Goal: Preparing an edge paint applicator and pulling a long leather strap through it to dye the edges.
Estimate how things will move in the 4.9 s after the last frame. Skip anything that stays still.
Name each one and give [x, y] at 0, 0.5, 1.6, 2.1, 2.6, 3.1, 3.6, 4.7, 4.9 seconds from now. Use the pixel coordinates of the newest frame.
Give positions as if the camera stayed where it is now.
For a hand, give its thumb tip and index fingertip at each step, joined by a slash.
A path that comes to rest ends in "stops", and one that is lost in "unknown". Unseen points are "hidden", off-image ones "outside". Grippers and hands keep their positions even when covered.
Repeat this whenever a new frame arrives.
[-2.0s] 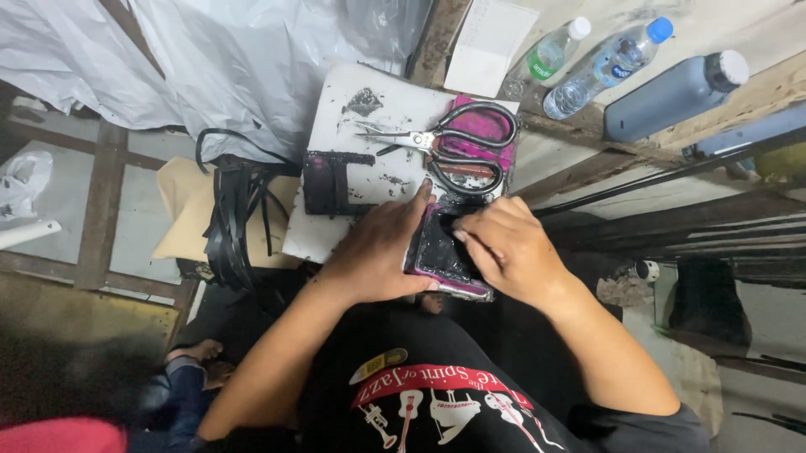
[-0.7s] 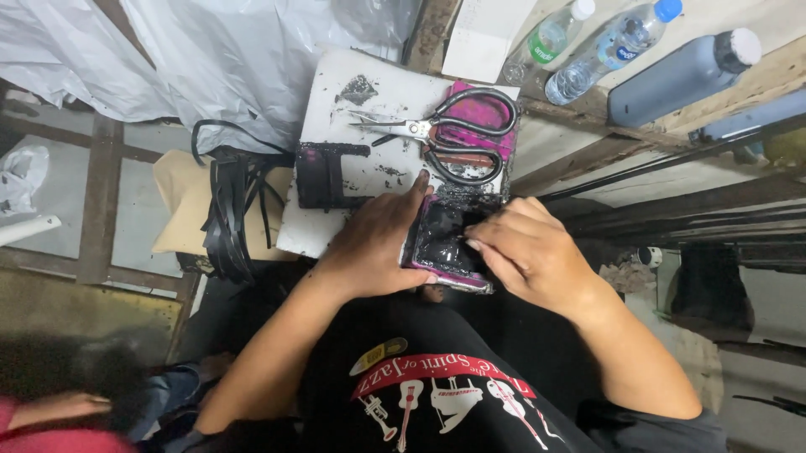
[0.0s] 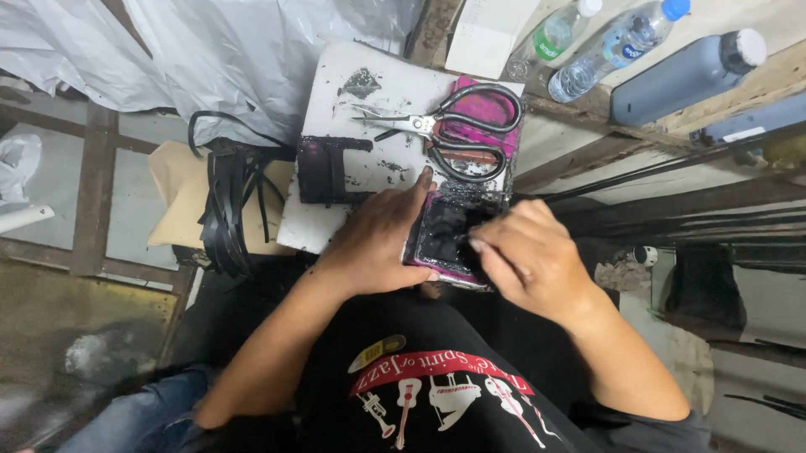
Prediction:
flat paint-stained metal spatula: [463, 239] [460, 255] [454, 268] [496, 279] [484, 277] [459, 267] [467, 272] [461, 203] [457, 211]
right hand: [475, 246]/[472, 247] [471, 292]/[473, 278] [454, 280]/[459, 274] [521, 288]/[519, 288] [502, 278]/[497, 284] [468, 270]/[463, 273] [479, 277]/[477, 279] [485, 202]/[483, 194] [477, 221]/[476, 217]

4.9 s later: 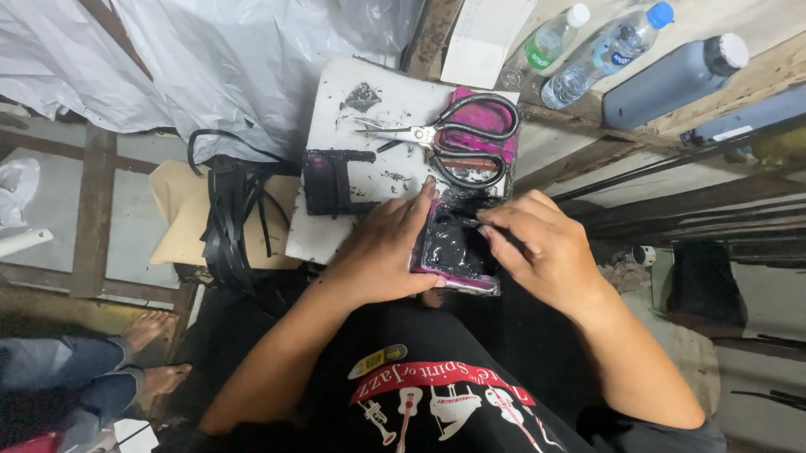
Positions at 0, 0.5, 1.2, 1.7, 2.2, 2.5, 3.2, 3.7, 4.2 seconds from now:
flat paint-stained metal spatula: [463, 219] [449, 221] [438, 254] [466, 253] [464, 272] [477, 288] [509, 296] [507, 199] [502, 203]
left hand: [432, 279]/[432, 178] [431, 279]/[431, 178] [432, 280]/[430, 179] [430, 278]/[431, 179] [436, 279]/[435, 179] [441, 281]/[434, 183] [436, 279]/[435, 183] [434, 271]/[415, 185] [323, 224]/[298, 121]
right hand: [483, 227]/[482, 224] [460, 237]/[456, 230] [458, 282]/[450, 268] [482, 279]/[482, 270] [458, 302]/[457, 298] [483, 328]/[487, 313] [507, 307]/[505, 309] [509, 202]/[517, 195] [536, 196]/[549, 186]

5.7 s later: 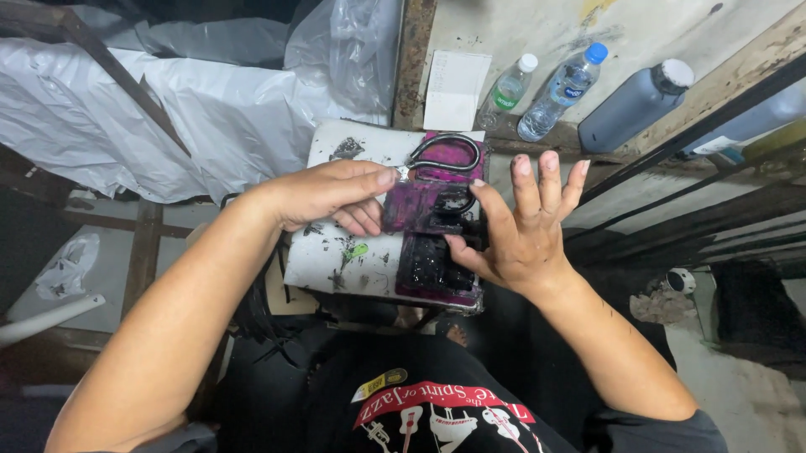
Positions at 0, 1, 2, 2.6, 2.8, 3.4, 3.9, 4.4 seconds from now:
purple applicator lid with cutout: [419, 208] [436, 263] stops
left hand: [393, 175]/[399, 193] [407, 294]/[419, 226] [407, 291]/[415, 229] [412, 285]/[412, 233] [414, 285]/[411, 237] [415, 284]/[413, 237] [413, 285]/[413, 232] [410, 287]/[416, 242]
right hand: [449, 229]/[470, 185] [473, 304]/[479, 239] [478, 308]/[486, 229] [480, 298]/[481, 240] stops

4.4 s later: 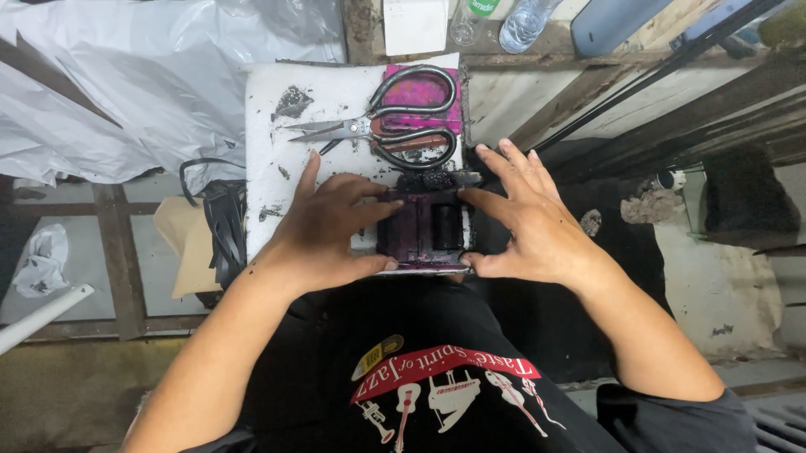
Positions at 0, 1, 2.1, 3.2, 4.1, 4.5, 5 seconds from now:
flat paint-stained metal spatula: [450, 180] hidden [446, 179] [475, 189] [446, 170] [451, 177] [458, 188]
left hand: [393, 264]/[392, 211] [399, 259]/[395, 208] [399, 270]/[381, 200] stops
right hand: [467, 263]/[463, 199] [464, 265]/[435, 196] [471, 181]/[469, 170] [508, 196]/[506, 195] [461, 168]/[459, 166] [454, 171]/[452, 168] [498, 218]/[490, 214]

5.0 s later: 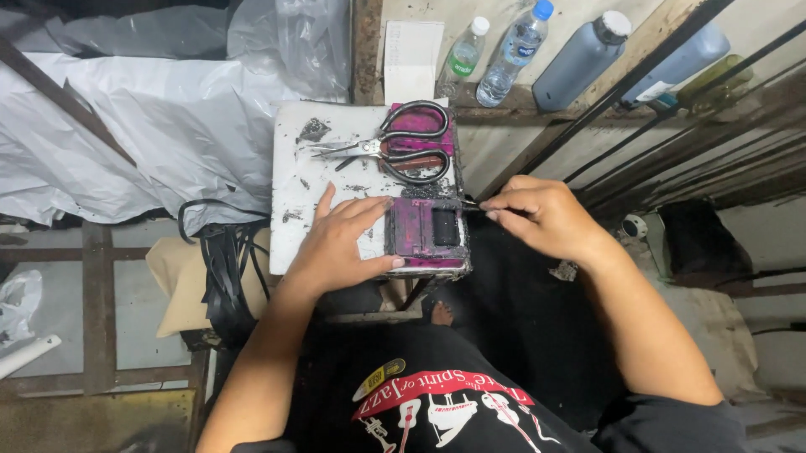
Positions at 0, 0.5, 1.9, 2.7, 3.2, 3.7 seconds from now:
thin metal rod: [476, 208] [487, 218] [487, 228] [483, 231] [485, 230] [480, 182]
right hand: [491, 211]/[485, 209] [506, 216]/[505, 219] [509, 228]/[506, 229] [504, 230]/[502, 231] [500, 230]/[499, 229] [496, 189]/[498, 183]

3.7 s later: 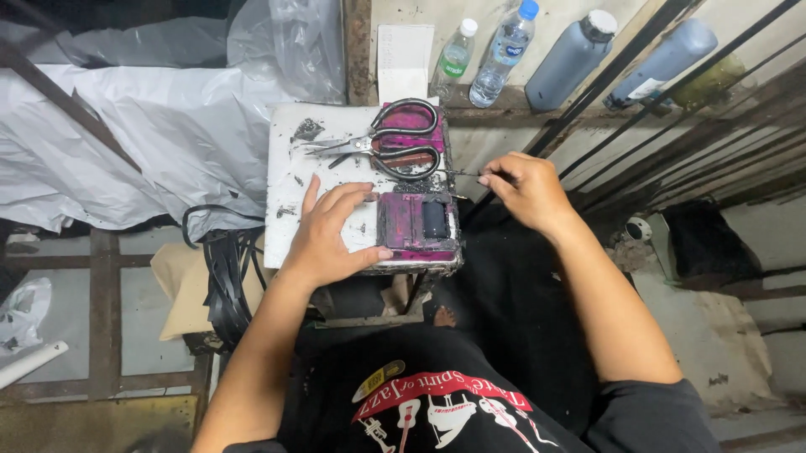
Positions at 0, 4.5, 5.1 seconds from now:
left hand: [391, 255]/[374, 197] [277, 365]/[294, 369] [260, 317]/[273, 325]
right hand: [484, 180]/[486, 174] [466, 316]/[472, 317] [470, 307]/[475, 307]

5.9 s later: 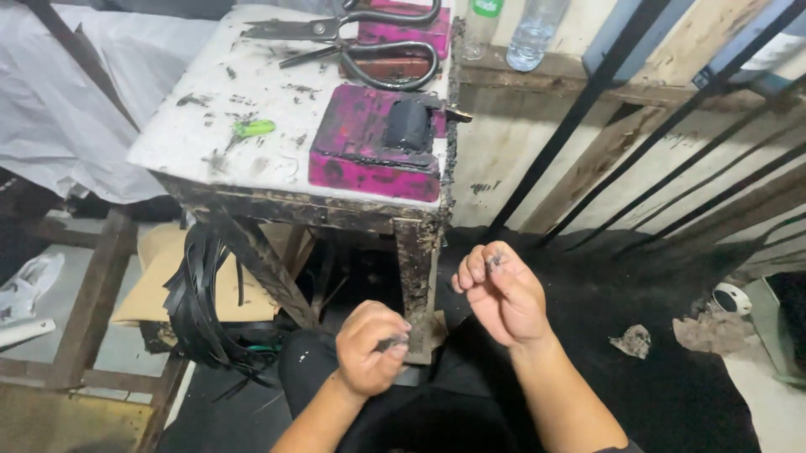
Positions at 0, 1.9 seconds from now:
bundle of black leather straps: [201, 299] [194, 276]
left hand: [401, 342]/[406, 336] [195, 310]/[179, 306]
right hand: [491, 264]/[489, 268] [491, 335]/[498, 344]

